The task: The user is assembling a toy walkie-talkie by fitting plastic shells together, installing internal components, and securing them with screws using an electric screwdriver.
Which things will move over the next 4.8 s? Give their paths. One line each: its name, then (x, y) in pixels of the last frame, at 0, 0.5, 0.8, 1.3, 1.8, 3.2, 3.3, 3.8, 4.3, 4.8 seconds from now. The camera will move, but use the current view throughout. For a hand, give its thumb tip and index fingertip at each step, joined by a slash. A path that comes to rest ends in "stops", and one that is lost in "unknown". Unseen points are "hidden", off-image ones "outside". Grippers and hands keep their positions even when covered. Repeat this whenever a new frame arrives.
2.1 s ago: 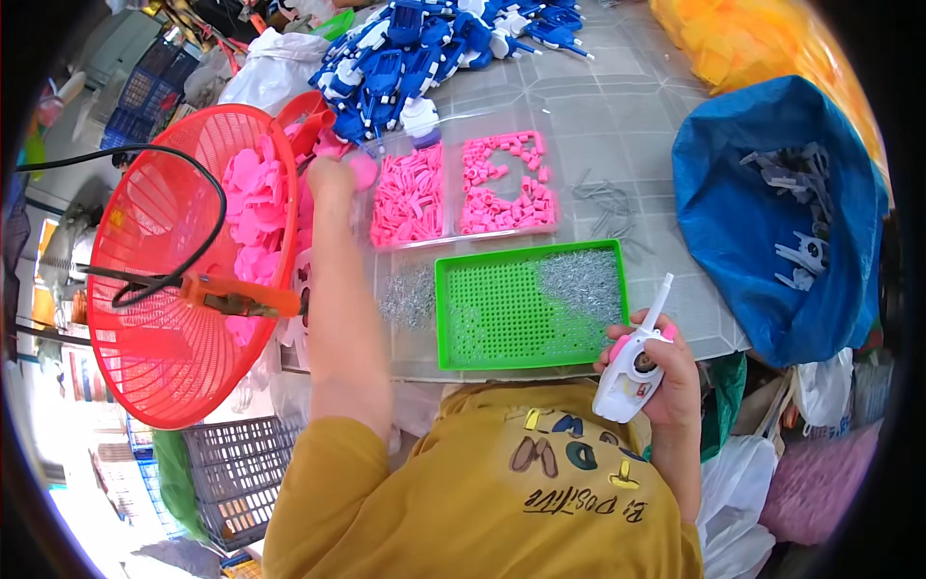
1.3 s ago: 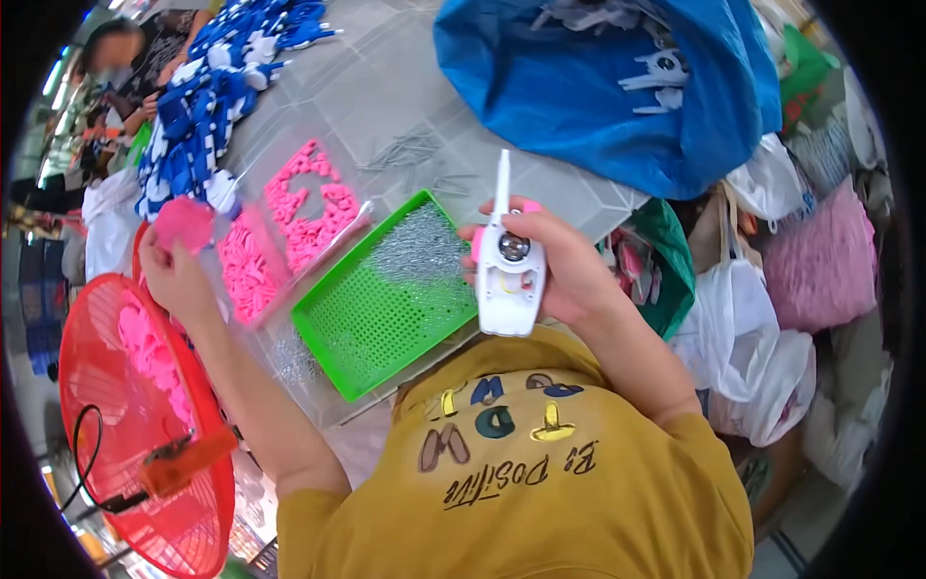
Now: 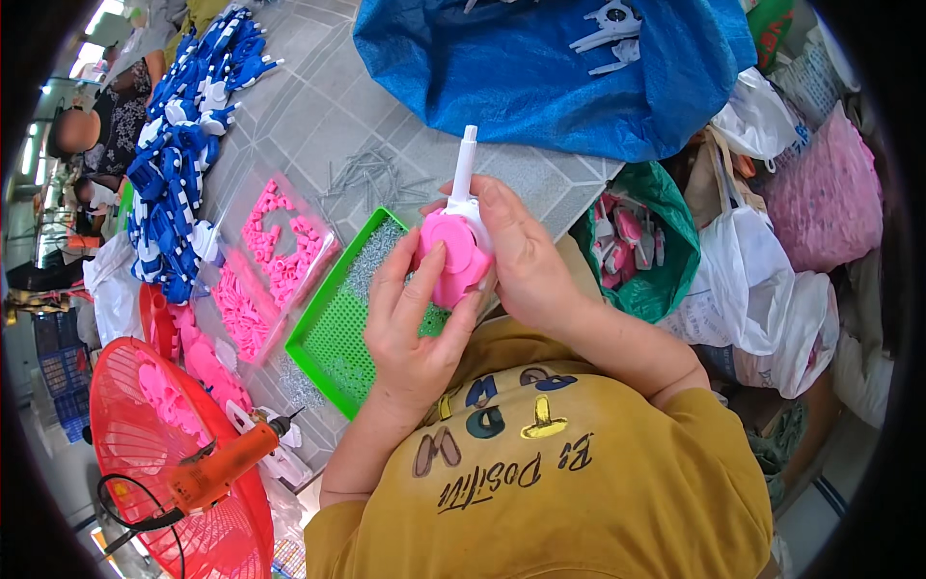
white and pink toy walkie-talkie body: (464, 236) (480, 235) (479, 231) (483, 252) (476, 237) (445, 292) (440, 290) (435, 281) (409, 309) (443, 308)
pink plastic front cover: (451, 256) (470, 249) (474, 244) (466, 251) (440, 238) hidden hidden hidden hidden hidden
orange electric screwdriver: (224, 465) (224, 465) (224, 465) (224, 465) (224, 465) (224, 465) (224, 465) (224, 465) (211, 491) (222, 438)
left hand: (462, 294)/(438, 242) (485, 299)/(453, 228) (485, 297)/(458, 223) (476, 325)/(444, 242) (452, 284)/(431, 238) (397, 283)/(391, 240) (399, 275)/(390, 238) (383, 331)/(357, 302) (296, 491)/(236, 433) (294, 434)/(265, 360)
right hand: (490, 186)/(446, 195) (509, 180)/(466, 181) (509, 174)/(463, 177) (513, 259)/(462, 195) (473, 273)/(464, 188) (468, 239)/(429, 251) (465, 224)/(428, 246) (428, 257)/(414, 239) (390, 275)/(381, 266) (423, 289)/(417, 264)

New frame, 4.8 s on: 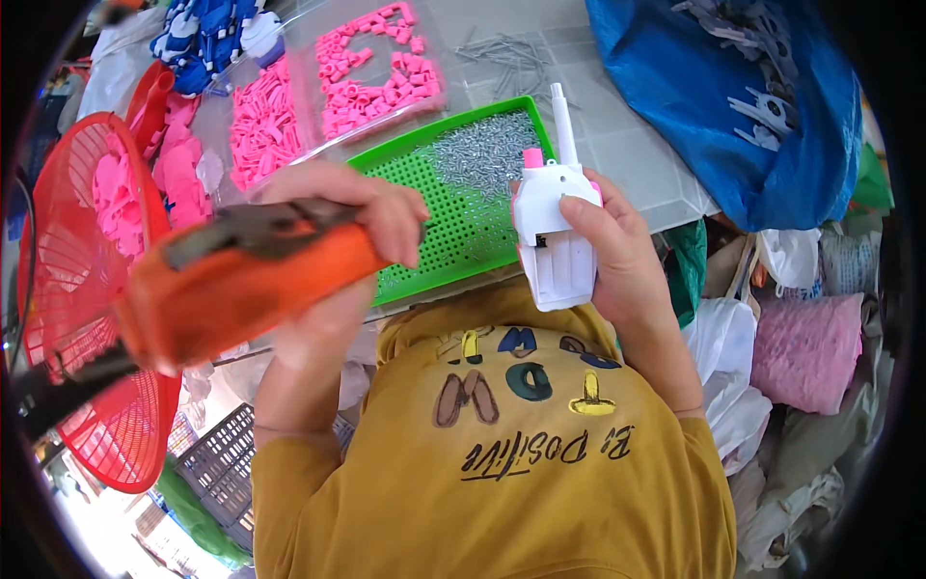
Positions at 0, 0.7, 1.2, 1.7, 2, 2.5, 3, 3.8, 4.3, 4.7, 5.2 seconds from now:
white and pink toy walkie-talkie body: (557, 232) (555, 266) (552, 265) (550, 264) (550, 264) (551, 265) (552, 264) (554, 264) (557, 266) stops
orange electric screwdriver: (253, 278) (382, 329) (608, 436) (566, 362) (613, 373) (610, 382) (646, 388) (666, 398) (740, 389) (738, 370) (750, 368)
left hand: (360, 311)/(356, 171) (461, 289)/(452, 260) (456, 365)/(453, 326) (563, 307)/(542, 221) (568, 323)/(543, 236) (577, 344)/(543, 260) (562, 359)/(534, 276) (567, 371)/(532, 306) (531, 356)/(534, 295) (548, 361)/(500, 270) (529, 361)/(528, 295)
right hand: (562, 201)/(542, 173) (553, 247)/(543, 216) (543, 244)/(535, 214) (540, 244)/(531, 222) (542, 243)/(530, 222) (542, 242)/(531, 225) (543, 241)/(530, 223) (547, 243)/(533, 214) (549, 246)/(535, 217) (548, 248)/(537, 219) (554, 238)/(540, 221)

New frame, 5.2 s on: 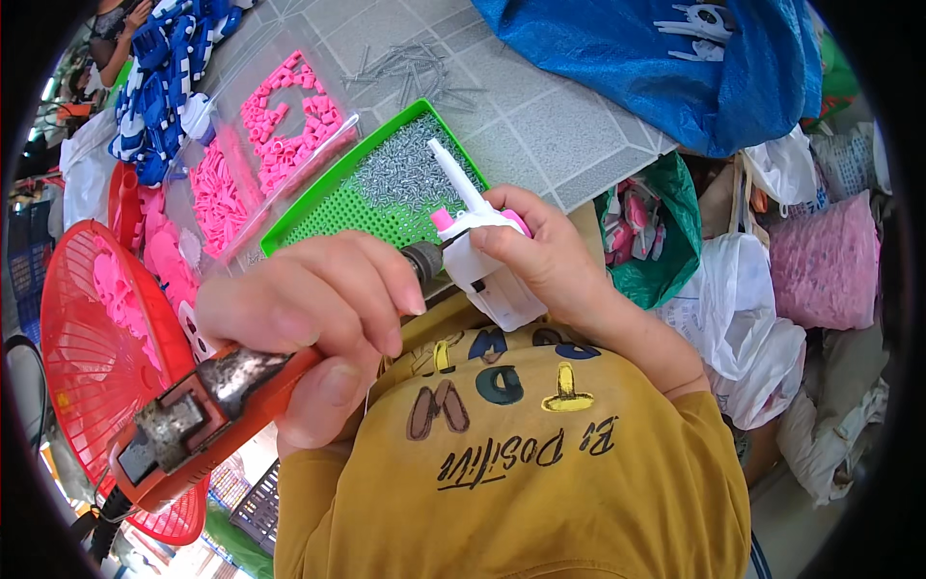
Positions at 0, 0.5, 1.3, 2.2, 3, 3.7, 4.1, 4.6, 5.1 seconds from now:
white and pink toy walkie-talkie body: (492, 263) (484, 263) (481, 258) (504, 250) (489, 199) stops
orange electric screwdriver: (224, 410) (215, 416) (221, 324) (233, 321) (265, 326) (247, 398) (252, 325) (250, 323) (259, 329)
left hand: (357, 379)/(281, 331) (371, 369)/(296, 310) (420, 295)/(374, 231) (369, 262)/(331, 224) (376, 264)/(346, 238) (419, 333)/(360, 284) (454, 283)/(417, 260) (360, 270)/(336, 228) (365, 270)/(332, 246)
right hand: (473, 233)/(464, 219) (459, 252)/(461, 221) (455, 237)/(460, 223) (490, 218)/(479, 194) (490, 163)/(476, 148) (474, 170)/(465, 157) (474, 173)/(468, 157) (492, 165)/(470, 148) (495, 164)/(472, 149)

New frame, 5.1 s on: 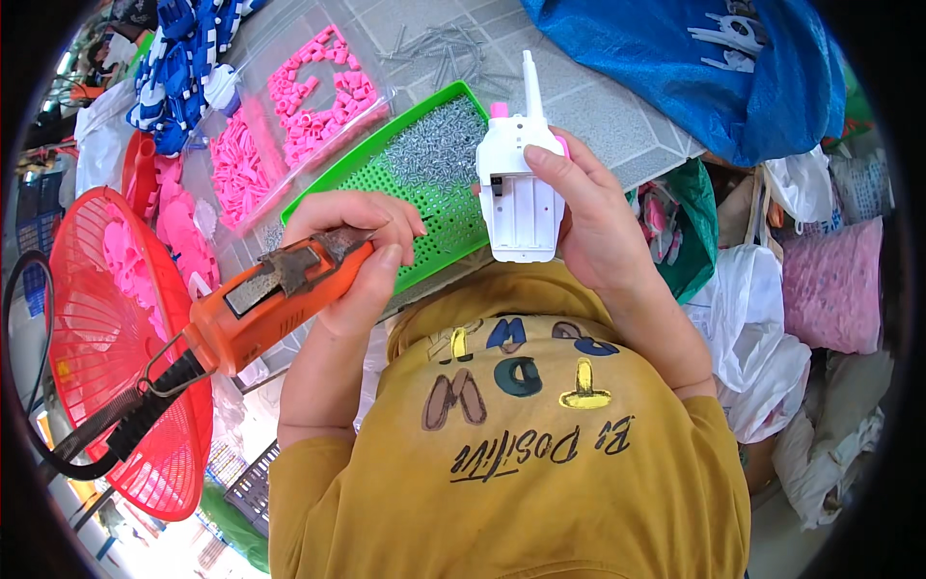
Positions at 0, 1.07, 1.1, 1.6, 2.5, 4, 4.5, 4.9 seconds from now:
white and pink toy walkie-talkie body: (522, 185) (519, 180) (519, 180) (518, 180) (519, 180) (519, 181) (521, 139) (556, 167)
orange electric screwdriver: (281, 298) (313, 382) (313, 382) (303, 380) (293, 371) (314, 366) (330, 316) (240, 353)
left hand: (398, 244)/(366, 216) (562, 344)/(517, 266) (560, 345)/(515, 266) (549, 359)/(511, 269) (536, 340)/(499, 264) (554, 328)/(514, 247) (592, 259)/(552, 210) (291, 493)/(366, 319)
right hand: (534, 150)/(509, 134) (532, 142)/(506, 134) (532, 142)/(506, 134) (531, 141)/(505, 133) (532, 143)/(504, 137) (531, 144)/(505, 136) (526, 144)/(502, 134) (615, 118)/(535, 101)

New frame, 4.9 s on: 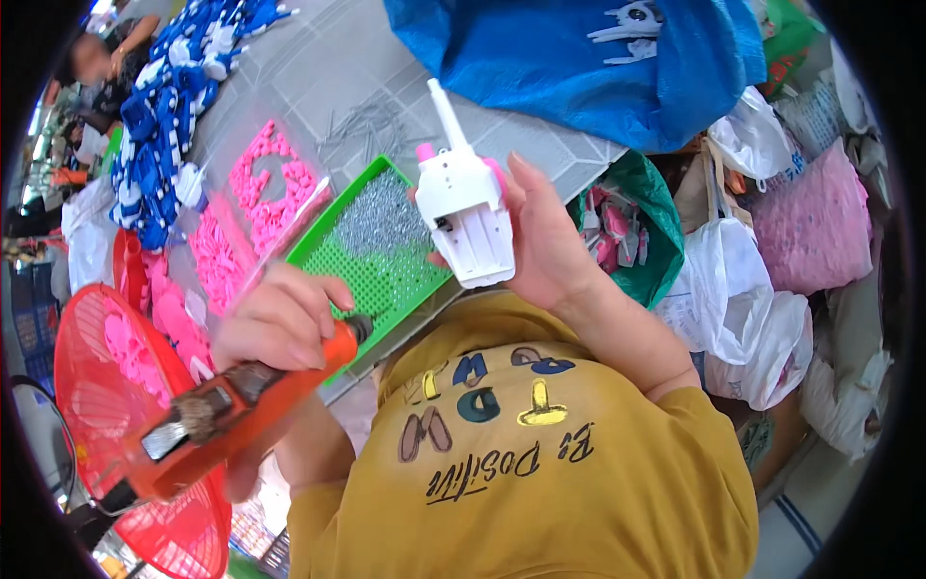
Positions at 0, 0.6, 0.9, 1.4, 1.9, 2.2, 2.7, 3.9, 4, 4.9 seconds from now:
white and pink toy walkie-talkie body: (466, 214) (477, 188) (511, 191) (477, 153) (462, 162) (460, 162) (475, 164) hidden hidden (500, 260)
pink plastic front cover: hidden hidden (529, 181) (500, 168) (467, 176) (462, 180) (474, 178) hidden hidden (508, 276)
orange electric screwdriver: (234, 411) (224, 449) stops
left hand: (270, 498)/(306, 368) (209, 416)/(395, 381) (300, 333)/(380, 274) (422, 123)/(421, 99) (438, 144)/(445, 122) (293, 134)/(292, 120) (255, 183)/(261, 178) (407, 192)/(423, 167) (408, 192)/(424, 167) (428, 178)/(440, 166)
right hand: (505, 155)/(439, 159) (510, 158)/(460, 124) (512, 218)/(500, 135) (457, 215)/(487, 111) (462, 133)/(434, 110) (459, 137)/(445, 110) (477, 132)/(459, 107) (445, 204)/(444, 185) (444, 201)/(446, 187) (448, 220)/(454, 208)

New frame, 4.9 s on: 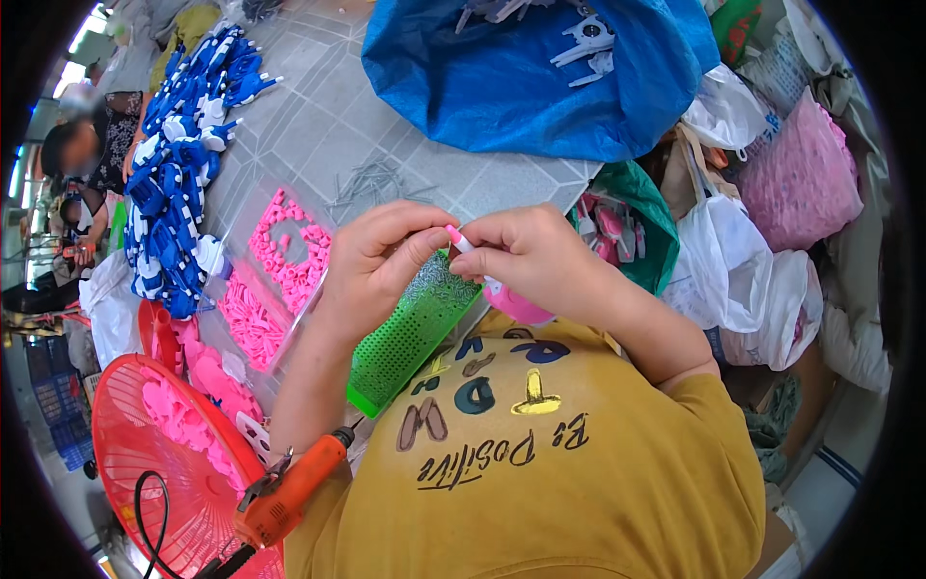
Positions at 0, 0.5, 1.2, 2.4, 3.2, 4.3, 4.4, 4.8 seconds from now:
white and pink toy walkie-talkie body: (509, 292) (576, 278) hidden hidden hidden hidden hidden hidden
pink plastic front cover: (518, 304) (580, 288) hidden hidden hidden hidden hidden hidden
small pink antenna cap: (454, 236) (522, 223) hidden hidden hidden hidden hidden hidden
white shell assembly with speaker and wires: hidden hidden hidden (537, 26) (539, 85) (381, 175) (377, 168) (395, 184)
white walkie-talkie shell: hidden hidden hidden hidden (459, 81) (455, 106) stops
left hand: (442, 237)/(450, 225) (430, 243)/(433, 201) (383, 267)/(381, 253) (446, 293)/(446, 281) (445, 267)/(406, 196) (366, 189)/(377, 173) (360, 185)/(370, 168) (367, 202)/(378, 182)
right hand: (463, 267)/(465, 255) (537, 247)/(528, 235) (649, 153)/(665, 150) (512, 9)/outside outside (511, 185)/(503, 239) (488, 241)/(491, 294) (498, 174)/(440, 182)

